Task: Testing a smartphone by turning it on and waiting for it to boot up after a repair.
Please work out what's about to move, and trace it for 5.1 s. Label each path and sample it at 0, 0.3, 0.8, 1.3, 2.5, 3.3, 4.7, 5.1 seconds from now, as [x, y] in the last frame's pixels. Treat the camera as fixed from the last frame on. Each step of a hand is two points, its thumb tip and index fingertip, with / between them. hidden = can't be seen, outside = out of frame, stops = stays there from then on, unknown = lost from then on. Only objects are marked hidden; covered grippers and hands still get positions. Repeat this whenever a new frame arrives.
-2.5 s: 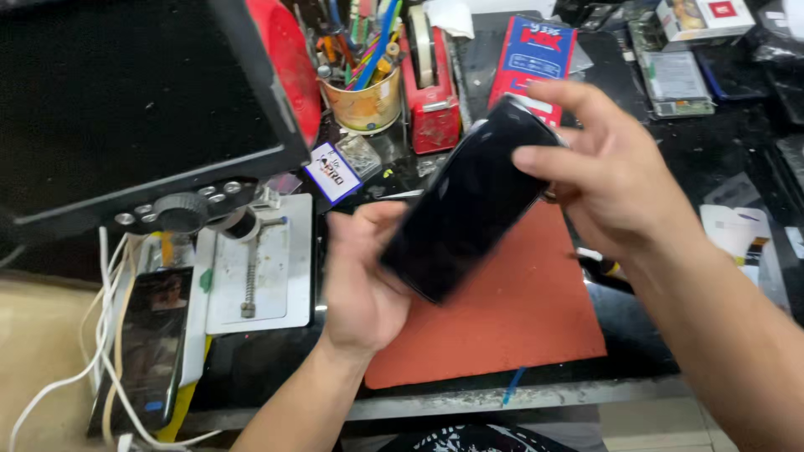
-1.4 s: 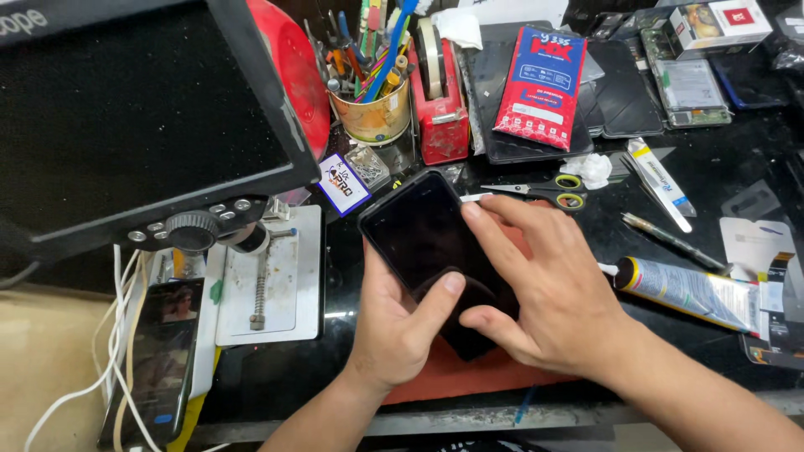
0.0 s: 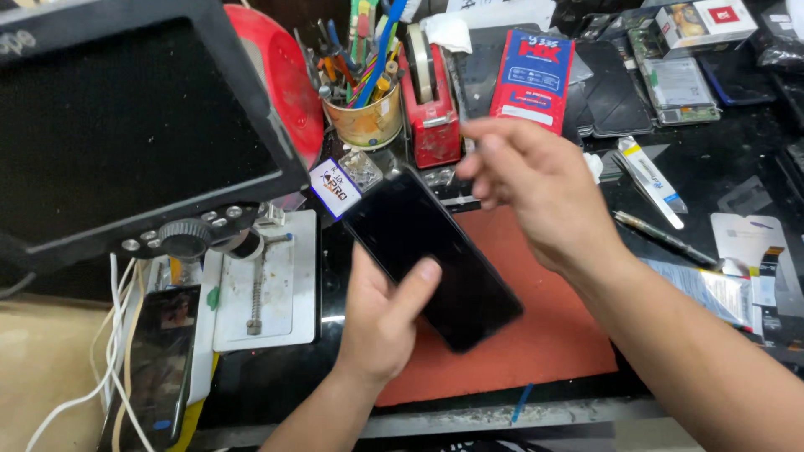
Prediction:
black smartphone: [432, 259] [408, 246] [403, 244] [396, 245] [392, 247] [390, 246] [379, 237] [382, 238]
left hand: [431, 266]/[399, 212] [396, 246]/[372, 198] [392, 249]/[367, 196] [386, 248]/[356, 196] [385, 251]/[343, 199] [383, 251]/[342, 200] [373, 244]/[342, 209] [362, 249]/[339, 202]
right hand: [485, 141]/[465, 132] [510, 237]/[484, 247] [491, 277]/[483, 289] [517, 275]/[494, 287] [498, 278]/[477, 278] [493, 290]/[481, 276] [520, 263]/[501, 255] [481, 335]/[482, 300]

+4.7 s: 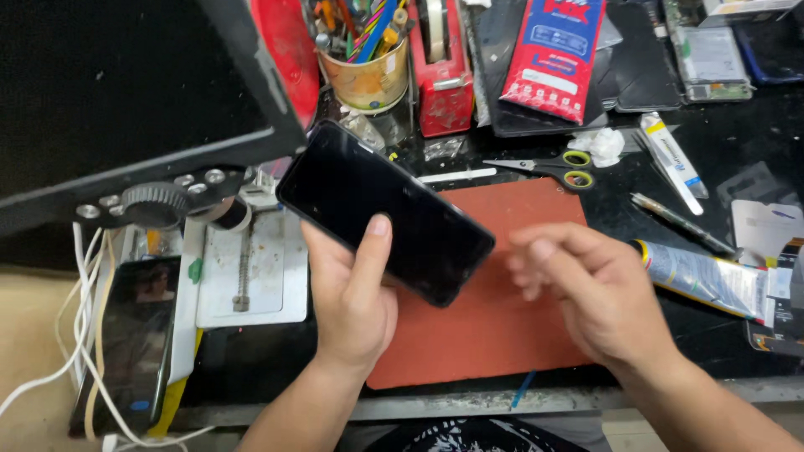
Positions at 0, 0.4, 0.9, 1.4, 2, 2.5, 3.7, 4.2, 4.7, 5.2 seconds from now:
black smartphone: [384, 213] [386, 214] [423, 248] [452, 272] [442, 276] [424, 273] [410, 248] [497, 211] [484, 277] [450, 257]
left hand: [378, 221]/[342, 179] [365, 227]/[339, 172] [342, 214]/[401, 178] [396, 232]/[448, 201] [371, 224]/[428, 194] [355, 213]/[422, 189] [334, 206]/[386, 174] [329, 225]/[425, 204] [415, 240]/[478, 225] [383, 226]/[438, 194]
right hand: [536, 247]/[514, 238] [490, 323]/[494, 287] [512, 283]/[511, 242] [498, 285]/[502, 218] [510, 261]/[497, 189] [501, 278]/[468, 215] [570, 395]/[535, 359] [612, 173]/[557, 170] [531, 87]/[464, 136] [513, 193]/[476, 145]

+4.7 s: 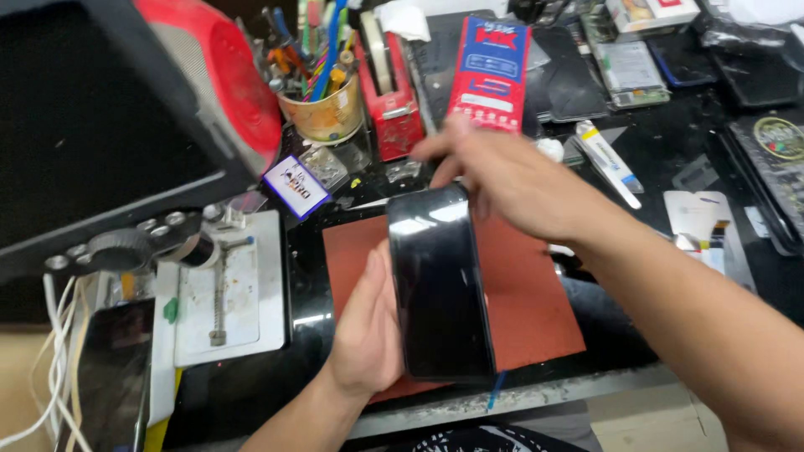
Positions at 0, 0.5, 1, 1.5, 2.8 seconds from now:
black smartphone: [441, 284] [410, 269] [401, 271] [379, 257] [373, 247]
left hand: [375, 256]/[432, 237] [345, 246]/[394, 213] [340, 244]/[385, 204] [311, 237]/[369, 198] [308, 241]/[339, 192]
right hand: [456, 114]/[413, 158] [462, 205]/[424, 166] [458, 214]/[413, 177] [468, 258]/[413, 234] [459, 250]/[422, 208]

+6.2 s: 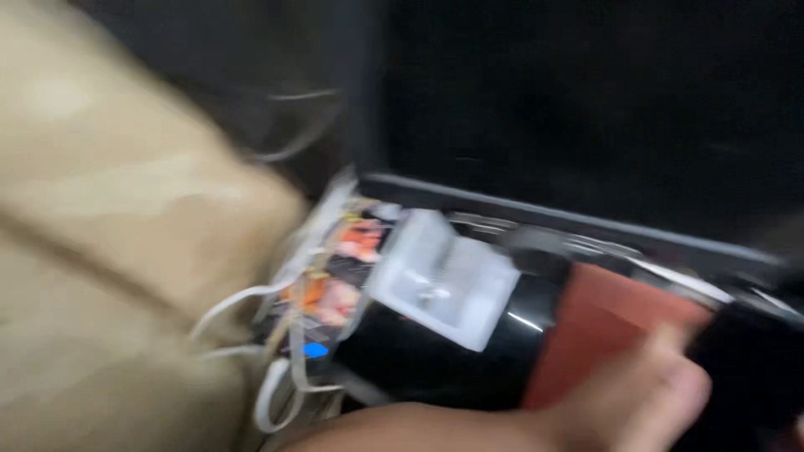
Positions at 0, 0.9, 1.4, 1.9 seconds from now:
black smartphone: [747, 377] [732, 382] [766, 406] [774, 410]
left hand: [693, 366]/[695, 343] [665, 341]/[708, 301] [742, 385]/outside [759, 392]/outside

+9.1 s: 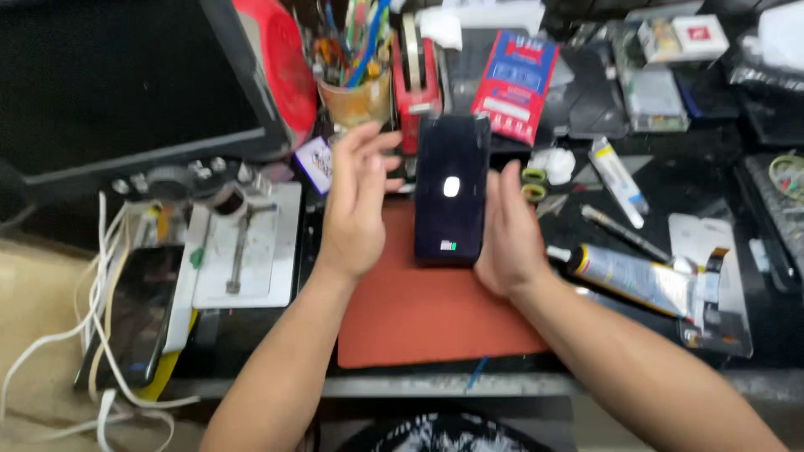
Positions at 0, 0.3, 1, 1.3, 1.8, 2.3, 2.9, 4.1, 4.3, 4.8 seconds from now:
black smartphone: [451, 188] [453, 175] [388, 155] [363, 144] [350, 142] [357, 142] [378, 145] [409, 147] [407, 147] [374, 138]
left hand: [379, 163]/[376, 131] [414, 177]/[436, 150] [332, 152]/[372, 122] [305, 143]/[347, 107] [290, 144]/[331, 117] [300, 142]/[318, 104] [328, 143]/[377, 118] [350, 168]/[399, 127] [346, 165]/[397, 125] [310, 154]/[363, 105]
right hand: [512, 161]/[454, 160] [512, 161]/[456, 133] [513, 413]/[479, 385] [522, 416]/[500, 393] [442, 184]/[441, 186] [450, 215]/[449, 203] [397, 346]/[391, 337] [458, 243]/[450, 246] [459, 242]/[452, 241] [446, 297]/[431, 276]

